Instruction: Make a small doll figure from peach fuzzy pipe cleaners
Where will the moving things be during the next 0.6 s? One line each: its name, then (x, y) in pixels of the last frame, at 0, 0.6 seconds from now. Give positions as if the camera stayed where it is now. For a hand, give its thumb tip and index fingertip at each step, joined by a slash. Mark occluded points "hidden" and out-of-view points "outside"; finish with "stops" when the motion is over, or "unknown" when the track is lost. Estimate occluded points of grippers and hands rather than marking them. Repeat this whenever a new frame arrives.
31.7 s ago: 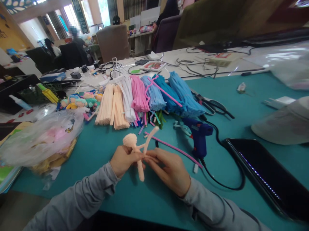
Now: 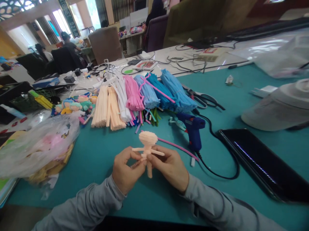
left hand: (143, 158)/(139, 164) (145, 154)/(142, 157)

